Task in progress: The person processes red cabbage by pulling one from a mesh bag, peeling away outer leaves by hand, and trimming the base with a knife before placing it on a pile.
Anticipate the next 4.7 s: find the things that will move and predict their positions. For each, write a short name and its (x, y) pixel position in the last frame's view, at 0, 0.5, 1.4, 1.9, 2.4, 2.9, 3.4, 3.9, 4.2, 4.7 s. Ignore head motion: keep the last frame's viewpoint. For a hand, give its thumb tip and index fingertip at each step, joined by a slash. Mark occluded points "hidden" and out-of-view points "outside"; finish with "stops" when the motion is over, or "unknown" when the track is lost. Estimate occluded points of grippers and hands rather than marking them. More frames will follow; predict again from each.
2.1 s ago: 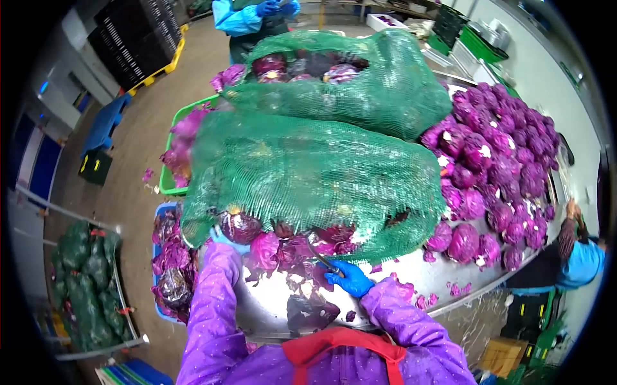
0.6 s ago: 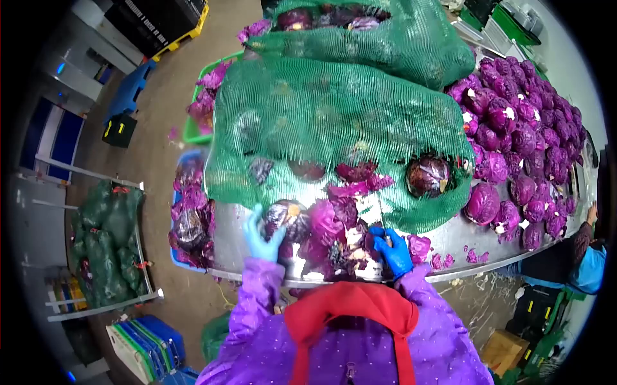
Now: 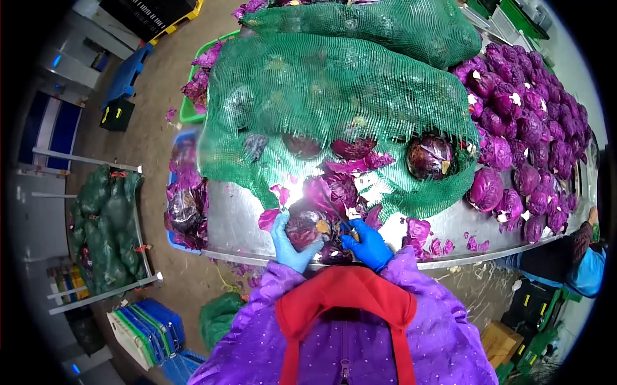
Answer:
dark red cabbage: (308, 225) (327, 225) (336, 221) (331, 218) (310, 234) (311, 229) stops
wooden-handled knife: (346, 221) (353, 229) (362, 239) (356, 222) (351, 220) (336, 200) (327, 204) (385, 208) (372, 197) (334, 219)
left hand: (320, 244)/(286, 215) (343, 241)/(308, 209) (347, 233)/(311, 203) (341, 231)/(307, 203) (313, 249)/(288, 217) (312, 229)/(292, 215) (311, 234)/(288, 217) (308, 233)/(287, 217) (305, 230)/(290, 218) (327, 239)/(298, 217)
right hand: (344, 238)/(346, 226) (354, 249)/(358, 233) (363, 251)/(372, 240) (353, 235)/(363, 226) (347, 235)/(354, 225) (336, 221)/(338, 196) (332, 227)/(330, 198) (387, 185)/(383, 185) (358, 209)/(368, 184) (332, 228)/(338, 221)

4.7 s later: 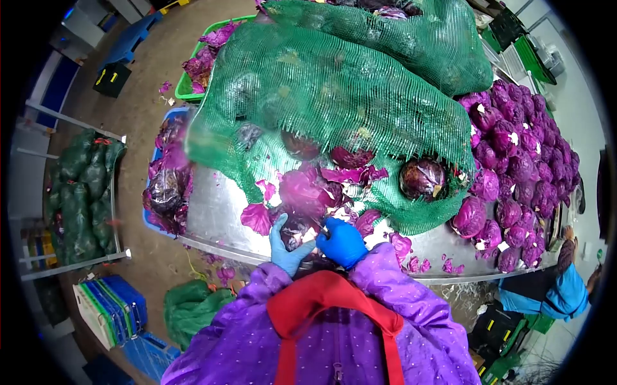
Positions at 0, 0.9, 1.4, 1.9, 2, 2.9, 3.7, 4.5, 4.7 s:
dark red cabbage: (299, 231) (291, 226) (286, 222) (293, 219) (295, 218) (299, 222) (302, 221) (302, 225) (297, 223)
wooden-handled knife: (322, 226) (377, 195) (319, 216) (302, 206) (316, 186) (325, 220) (326, 220) (332, 212) (347, 206)
left hand: (313, 245)/(285, 218) (307, 246)/(271, 213) (304, 243)/(268, 210) (312, 242)/(275, 204) (313, 244)/(277, 205) (315, 251)/(277, 210) (318, 245)/(278, 212) (318, 249)/(277, 212) (311, 248)/(269, 210)
right hand: (320, 235)/(326, 229) (374, 207)/(375, 191) (312, 228)/(313, 206) (308, 225)/(304, 198) (317, 198)/(316, 187) (316, 238)/(321, 218) (318, 236)/(322, 231) (320, 226)/(327, 223) (337, 226)/(341, 223)

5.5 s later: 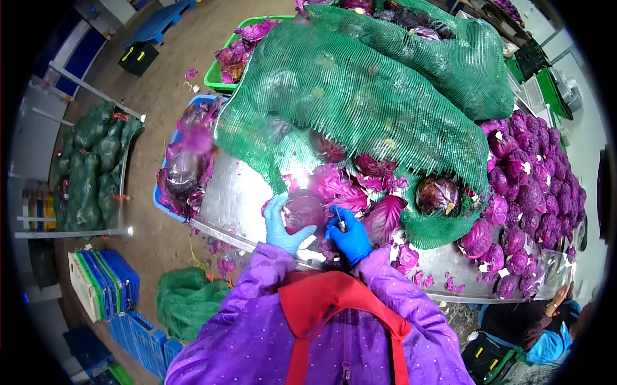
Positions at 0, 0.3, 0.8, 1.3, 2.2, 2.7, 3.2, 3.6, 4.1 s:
dark red cabbage: (303, 213) (287, 210) (283, 209) (278, 205) (315, 221) (317, 214) (336, 229) (346, 231) (324, 227)
wooden-handled knife: (338, 218) (321, 211) (324, 208) (342, 202) (348, 199) (367, 211) (357, 196) (356, 200) (394, 230)
left hand: (313, 228)/(284, 196) (286, 221)/(258, 199) (291, 225)/(257, 195) (288, 224)/(256, 189) (297, 209)/(323, 205) (299, 210)/(315, 210) (337, 237)/(320, 207) (348, 250)/(335, 205) (297, 210)/(324, 207)
right hand: (329, 229)/(330, 211) (311, 221)/(319, 202) (319, 218)/(323, 207) (332, 217)/(332, 202) (343, 231)/(341, 194) (352, 224)/(354, 213) (349, 208)/(350, 209) (348, 213)/(349, 204) (386, 237)/(390, 207)

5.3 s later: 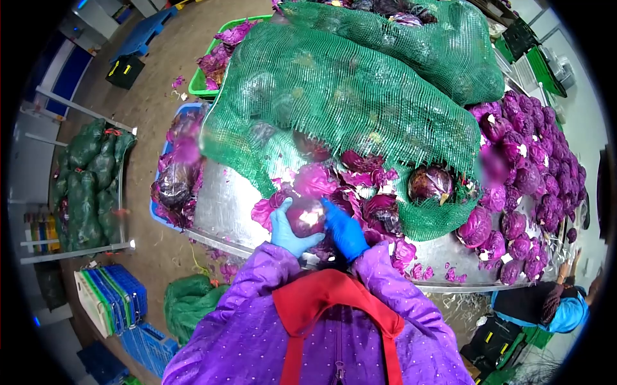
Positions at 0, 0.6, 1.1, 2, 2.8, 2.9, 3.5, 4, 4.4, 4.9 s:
dark red cabbage: (305, 217) (305, 220) (297, 224) (304, 224) (305, 221) (304, 222) (284, 232) (293, 252) (297, 254) (408, 239)
wooden-handled knife: (325, 210) (324, 215) (322, 219) (327, 219) (331, 217) (332, 214) (372, 185) (421, 176) (424, 205) (424, 248)
left hand: (321, 239)/(287, 202) (321, 242)/(288, 204) (302, 235)/(281, 209) (303, 223)/(284, 217) (307, 227)/(288, 222) (307, 227)/(288, 224) (274, 228)/(272, 219) (275, 225)/(305, 215) (296, 218)/(330, 207) (385, 212)/(392, 190)
right hand: (327, 217)/(325, 201) (323, 226)/(329, 203) (323, 226)/(321, 213) (316, 238)/(326, 223) (322, 231)/(328, 208) (329, 226)/(329, 210) (357, 212)/(356, 199) (404, 185)/(407, 171) (410, 210)/(417, 195) (416, 257)/(413, 234)

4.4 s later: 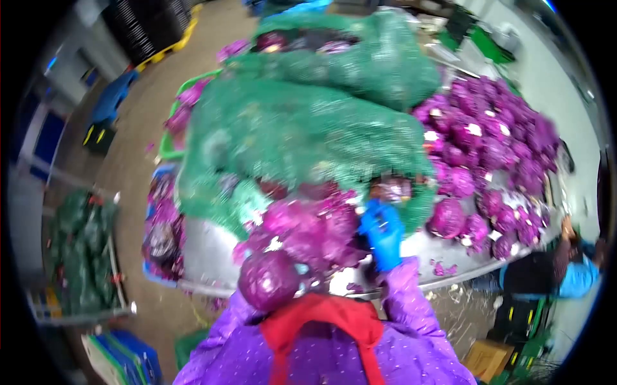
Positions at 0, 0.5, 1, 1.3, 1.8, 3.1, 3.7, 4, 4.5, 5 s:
dark red cabbage: (269, 279) (356, 245) (470, 209) (489, 200) stops
brownish red cabbage: (319, 189) (319, 189) (319, 189) (319, 189) (318, 181) (349, 212) (339, 215) (283, 253) (269, 266) (268, 263)
wooden-handled knife: (377, 212) (391, 250) (471, 241) (475, 248) (449, 265) (402, 246) (370, 223) (316, 264) (298, 266) (295, 264)
bunch of loose purple cabbage leaves: (316, 243) (316, 243) (316, 243) (316, 243) (316, 243) (183, 225) (166, 234) stops
left hand: (262, 249)/(292, 235) (337, 227)/(343, 207) (334, 234)/(332, 225) (346, 218)/(342, 202) (322, 190)/(304, 165) (217, 242)/(216, 223) (344, 225)/(321, 196) (291, 262)/(259, 239) (265, 266)/(248, 259) (265, 263)/(248, 254)
right hand: (363, 220)/(368, 205) (382, 260)/(378, 241) (491, 229)/(482, 212) (481, 230)/(477, 222) (451, 256)/(444, 249) (388, 251)/(386, 239) (357, 237)/(360, 219) (314, 273)/(310, 255) (299, 281)/(298, 272) (303, 281)/(305, 273)

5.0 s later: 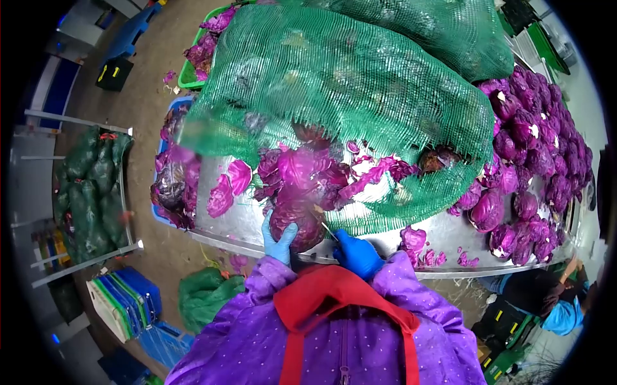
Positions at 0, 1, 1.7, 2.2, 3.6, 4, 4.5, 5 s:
brownish red cabbage: (298, 225) (313, 212) (307, 209) (315, 208) (326, 204) (325, 204) (308, 213) (299, 213)
wooden-handled knife: (328, 229) (337, 204) (321, 194) (339, 200) (345, 189) (344, 178) (336, 202) (367, 185)
left hand: (294, 225)/(273, 210) (315, 224)/(289, 194) (322, 222)/(288, 195) (325, 221)/(292, 196) (335, 217)/(308, 186) (328, 218)/(310, 185) (317, 220)/(284, 197) (305, 216)/(278, 189)
right hand: (334, 250)/(338, 241) (346, 228)/(336, 192) (331, 218)/(333, 192) (337, 221)/(342, 199) (343, 208)/(341, 201) (338, 197)/(341, 186) (323, 220)/(335, 207) (361, 210)/(369, 190)

